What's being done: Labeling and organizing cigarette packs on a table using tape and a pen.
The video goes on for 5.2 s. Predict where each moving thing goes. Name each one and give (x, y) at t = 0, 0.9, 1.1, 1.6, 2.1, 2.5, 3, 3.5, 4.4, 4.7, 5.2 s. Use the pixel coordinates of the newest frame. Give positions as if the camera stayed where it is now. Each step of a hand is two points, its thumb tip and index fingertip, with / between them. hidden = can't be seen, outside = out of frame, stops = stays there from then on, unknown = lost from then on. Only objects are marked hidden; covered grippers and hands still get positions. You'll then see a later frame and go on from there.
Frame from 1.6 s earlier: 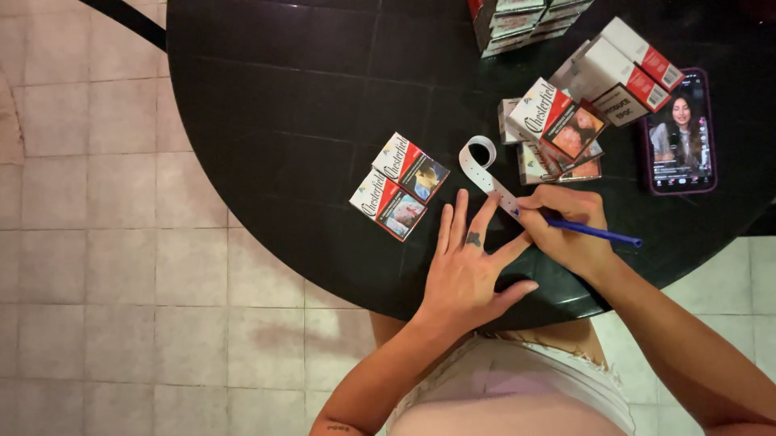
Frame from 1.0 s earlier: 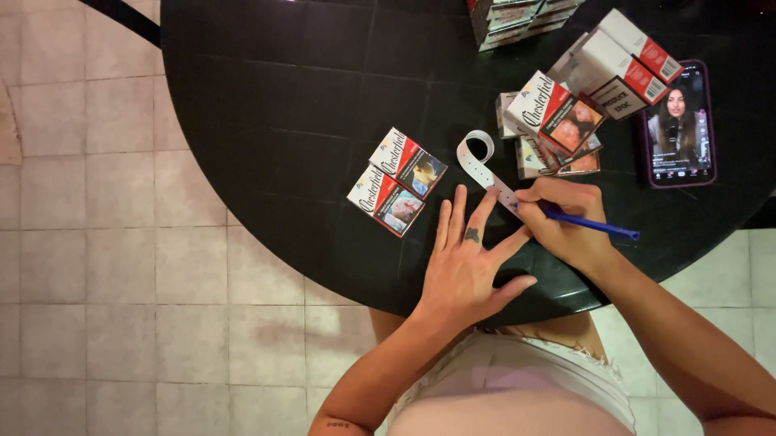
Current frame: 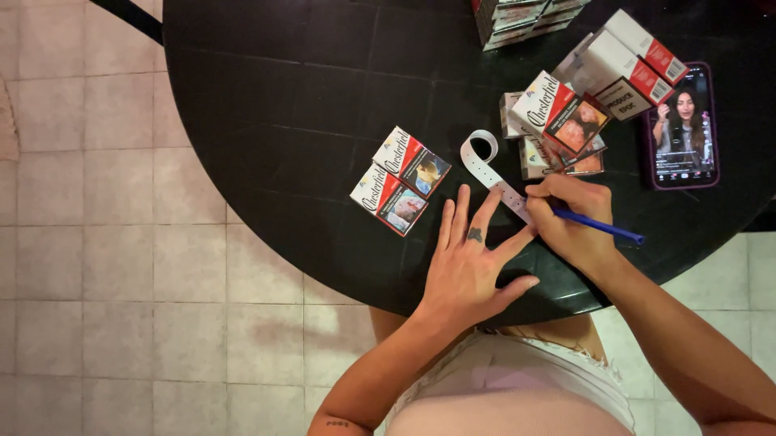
blue pen: (590, 223) (579, 214) (579, 215) (579, 215) (579, 214) (604, 216) (646, 262) (632, 270) (718, 270) (625, 207) (589, 218)
roll of white label tape: (489, 177) (486, 174) (486, 174) (486, 175) (487, 174) (492, 181) (518, 199) (502, 186) (521, 211) (511, 205) (460, 174)
left hand: (538, 279)/(537, 228) (536, 273)/(532, 229) (536, 273)/(532, 229) (536, 273)/(534, 229) (536, 274)/(534, 228) (536, 273)/(539, 226) (498, 206)/(516, 182) (479, 163)/(465, 156) (493, 202)/(502, 212) (499, 202)/(501, 211) (504, 205)/(498, 213)
right hand: (537, 197)/(529, 196) (516, 190)/(517, 191) (519, 192)/(517, 194) (522, 193)/(518, 192) (525, 189)/(518, 187) (548, 183)/(540, 182) (588, 250)/(596, 226) (574, 256)/(579, 238) (666, 211)/(636, 181) (538, 200)/(542, 214) (522, 208)/(526, 217)

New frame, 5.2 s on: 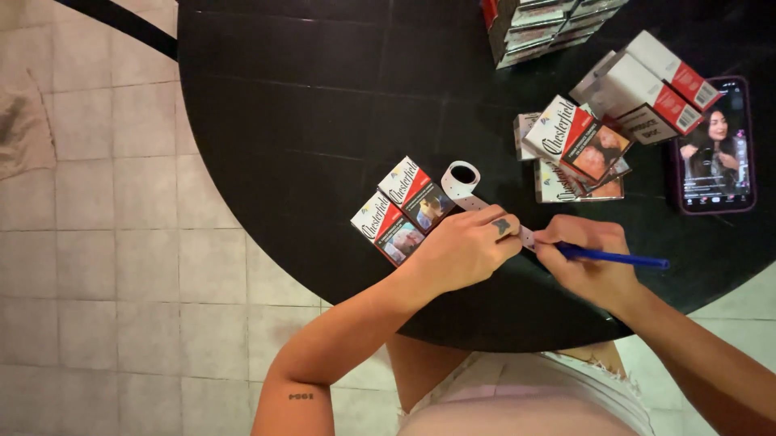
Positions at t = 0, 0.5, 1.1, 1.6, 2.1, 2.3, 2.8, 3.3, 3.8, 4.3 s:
blue pen: (606, 256) (609, 257) (614, 258) (609, 259) (631, 265) (610, 294) (641, 247) (650, 223) stops
roll of white label tape: (470, 201) (470, 202) (471, 201) (470, 201) (527, 235) (529, 238) (545, 247) (540, 257) (531, 254) (539, 223)
left hand: (516, 234)/(510, 242) (516, 233)/(508, 243) (514, 233)/(510, 243) (517, 239)/(516, 242) (518, 242)/(515, 242) (513, 235)/(514, 243) (519, 236)/(527, 243) (530, 248)/(552, 232) (530, 238)/(550, 226) (549, 255)/(549, 250)
right hand: (536, 237)/(540, 245) (541, 237)/(544, 251) (541, 236)/(546, 243) (544, 233)/(548, 245) (554, 228)/(552, 232) (551, 251)/(551, 242) (662, 258)/(670, 244) (562, 279)/(570, 249) (542, 273)/(540, 275) (542, 269)/(546, 268)

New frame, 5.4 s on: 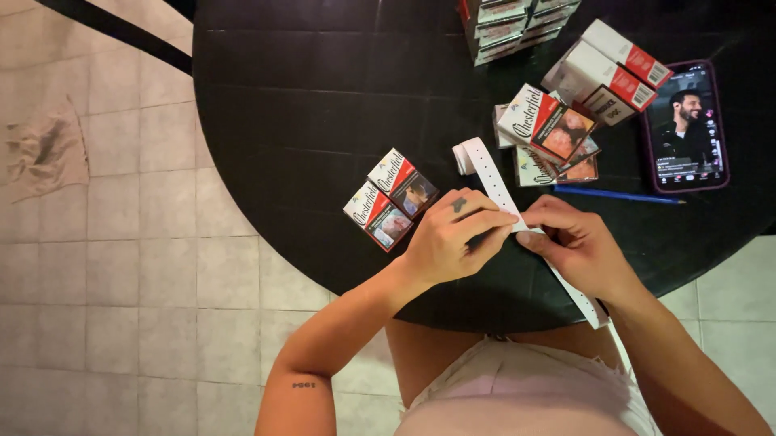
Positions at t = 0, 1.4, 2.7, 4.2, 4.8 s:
roll of white label tape: (501, 194) (517, 193) (503, 209) (512, 226) (504, 209)
Chesterfield pack with orange picture: (546, 124) (546, 124) (546, 124) (559, 127) (418, 180)
left hand: (509, 222)/(515, 222) (439, 196)/(449, 179) (522, 246)/(521, 248) (527, 164)/(557, 117) (397, 200)/(418, 159)
right hand: (516, 238)/(510, 229) (528, 233)/(530, 225) (531, 255)/(524, 253) stops

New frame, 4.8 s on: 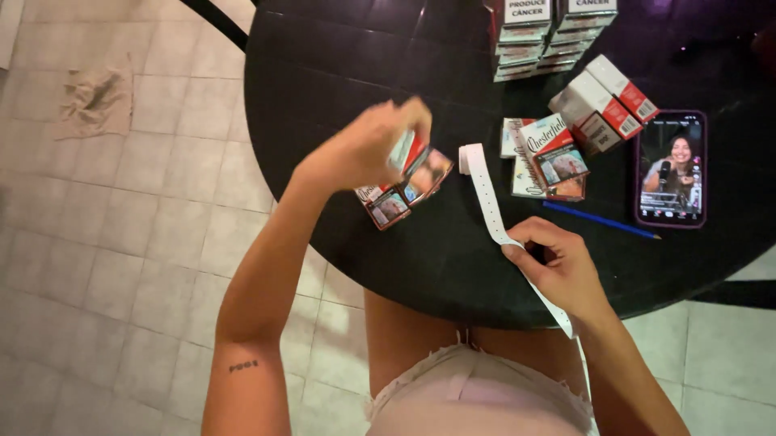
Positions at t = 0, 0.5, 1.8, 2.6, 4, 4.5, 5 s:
roll of white label tape: (489, 206) (502, 202) stops
Chesterfield pack with grey-blue picture: (554, 150) (554, 150) (554, 150) (554, 150) (373, 193) stops
left hand: (395, 179)/(418, 143) (483, 231)/(482, 222) (503, 232)/(501, 237) (398, 178)/(402, 172) (392, 232)/(352, 171) (508, 233)/(511, 226) (493, 229)/(496, 230)
right hand: (502, 250)/(502, 249) (501, 244)/(506, 238) (509, 245)/(502, 246) (510, 242)/(502, 240) (507, 241)/(500, 238) (514, 241)/(508, 240) (513, 243)/(505, 239)

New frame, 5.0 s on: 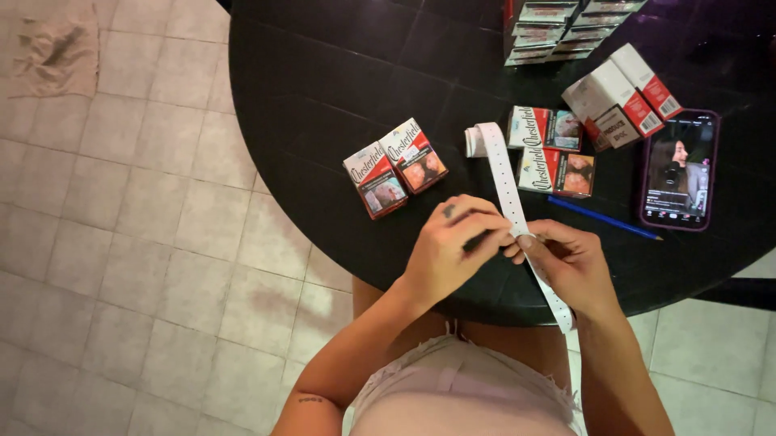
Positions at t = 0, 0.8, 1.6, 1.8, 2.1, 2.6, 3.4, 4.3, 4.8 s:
roll of white label tape: (509, 194) (509, 197) (516, 201) (510, 199) (511, 195) (507, 197) (493, 172) (506, 197) (509, 196)
left hand: (503, 226)/(507, 228) (361, 190)/(370, 179) (519, 240)/(523, 228) (513, 235)/(519, 229) (516, 225)/(509, 224) (517, 236)/(518, 235) (563, 184)/(561, 188) (516, 247)/(524, 239) (496, 222)/(518, 215)
right hand: (519, 240)/(510, 236) (516, 240)/(508, 228) (516, 247)/(515, 245) (515, 245)/(512, 242) (520, 244)/(514, 244) (521, 242)/(516, 245) (515, 247)/(514, 255) (511, 243)/(508, 242) (512, 253)/(507, 244)

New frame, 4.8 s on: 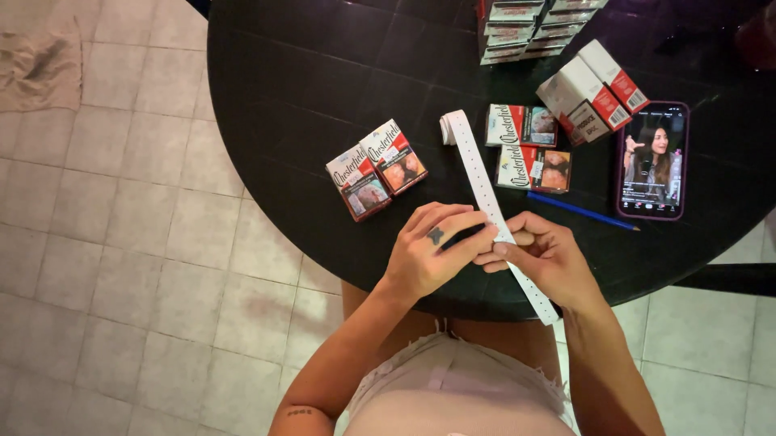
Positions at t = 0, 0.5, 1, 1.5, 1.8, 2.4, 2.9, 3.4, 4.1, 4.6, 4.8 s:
roll of white label tape: (485, 194) (485, 197) (494, 228) (489, 224) (483, 218) (484, 216) (489, 223) (479, 220) (489, 201) stops
red and white Chesterfield pack: (595, 92) (595, 92) (595, 92) (595, 92) (608, 109) (522, 149) (514, 154) (506, 162) (526, 155) stops
red and white Chesterfield pack: (614, 75) (614, 75) (614, 75) (614, 75) (629, 92) (560, 128) (559, 120) stops
left hand: (471, 220)/(492, 212) (488, 239)/(494, 228) (510, 152)/(506, 163) (525, 130)/(517, 142) (577, 96)/(633, 64) (512, 199)/(563, 143) (534, 195)/(508, 111) (476, 189)/(499, 140) (492, 221)/(491, 227) (500, 231)/(506, 229) (498, 226)/(501, 229)

